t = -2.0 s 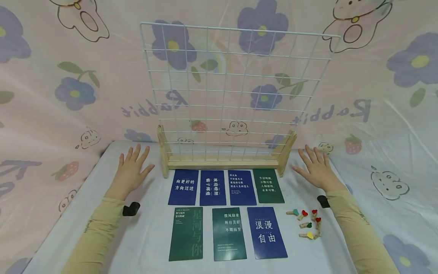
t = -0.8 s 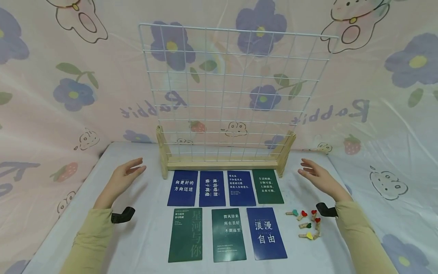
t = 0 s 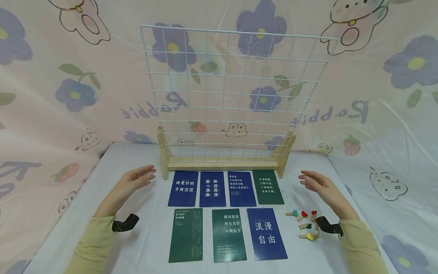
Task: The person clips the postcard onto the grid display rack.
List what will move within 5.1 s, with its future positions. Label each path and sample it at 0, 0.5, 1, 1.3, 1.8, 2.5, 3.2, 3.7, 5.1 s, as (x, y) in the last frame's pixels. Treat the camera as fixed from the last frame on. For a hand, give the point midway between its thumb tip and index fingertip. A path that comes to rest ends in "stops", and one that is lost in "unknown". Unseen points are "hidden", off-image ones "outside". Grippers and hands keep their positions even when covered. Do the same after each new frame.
left hand: (154, 172) (158, 177) (165, 185) (168, 186) (171, 185) (176, 185) stops
right hand: (306, 176) (301, 183) (301, 188) (300, 189) (301, 191) stops

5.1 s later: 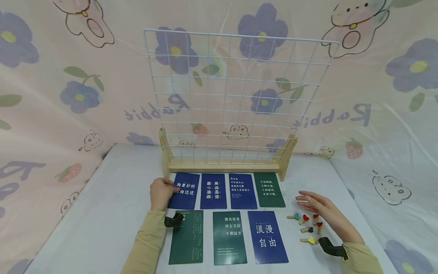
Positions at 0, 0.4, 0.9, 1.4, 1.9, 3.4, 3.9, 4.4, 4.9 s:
wooden clip with teal heart: (294, 217) (294, 217) (294, 217) (294, 217) (294, 217) (294, 217) (293, 218) (293, 218) (292, 204)
right hand: (305, 195) (305, 195) (307, 195) (308, 198) (305, 204) (298, 216) (299, 219) (298, 218) (297, 205)

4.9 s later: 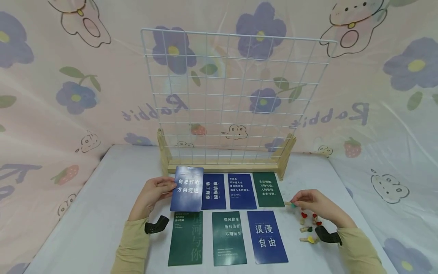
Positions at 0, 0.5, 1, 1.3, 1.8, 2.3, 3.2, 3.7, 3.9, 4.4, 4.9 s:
blue postcard with two horizontal lines of white text: (187, 189) (188, 185) (190, 183) (191, 181) (190, 177) (190, 172) (185, 158) (186, 144) (185, 139) (184, 127) (181, 115)
wooden clip with teal heart: (291, 204) (282, 197) (278, 188) (277, 188) (278, 185) (270, 175) (250, 156) (242, 145) (237, 142) (225, 118) (217, 102)
left hand: (176, 184) (176, 181) (178, 178) (178, 176) (178, 174) (177, 170) (172, 156) (171, 142) (172, 137) (170, 124) (166, 111)
right hand: (296, 205) (288, 196) (284, 188) (283, 187) (280, 182) (274, 174) (255, 154) (246, 143) (240, 140) (228, 115) (221, 96)

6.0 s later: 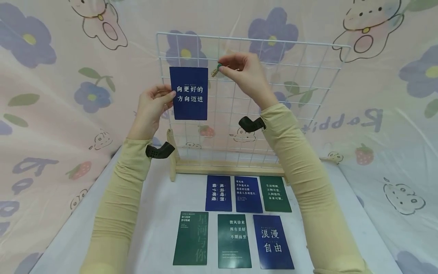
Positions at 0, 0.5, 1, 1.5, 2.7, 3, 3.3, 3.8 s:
blue postcard with two horizontal lines of white text: (190, 94) (188, 85) stops
wooden clip with teal heart: (216, 70) (204, 59) (199, 51) (196, 52) (189, 56) (188, 55) stops
left hand: (175, 90) (173, 81) (172, 80) (174, 79) stops
right hand: (220, 65) (208, 52) (202, 43) (200, 46) (191, 47) (190, 46) (189, 45) (193, 42)

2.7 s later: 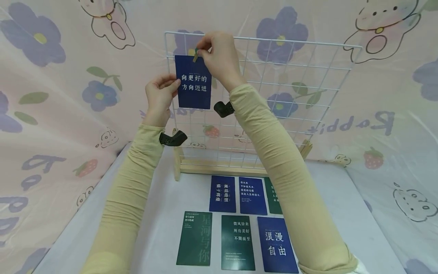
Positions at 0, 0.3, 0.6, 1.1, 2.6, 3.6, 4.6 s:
left hand: (180, 77) (180, 76) (180, 76) (179, 76) (177, 78) (197, 132) (205, 178)
right hand: (199, 47) (197, 46) (196, 45) (200, 42) (229, 66) (271, 136) (313, 182)

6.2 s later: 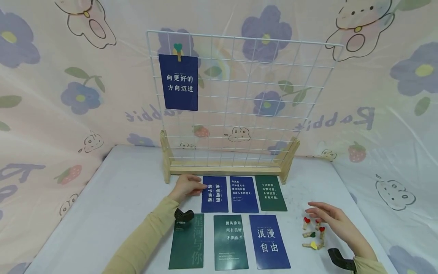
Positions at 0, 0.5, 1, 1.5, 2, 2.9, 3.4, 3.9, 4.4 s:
blue postcard with sideways white text: (215, 194) (215, 194) (215, 194) (212, 195) (209, 196) (209, 198) (209, 197) (207, 197) (205, 194)

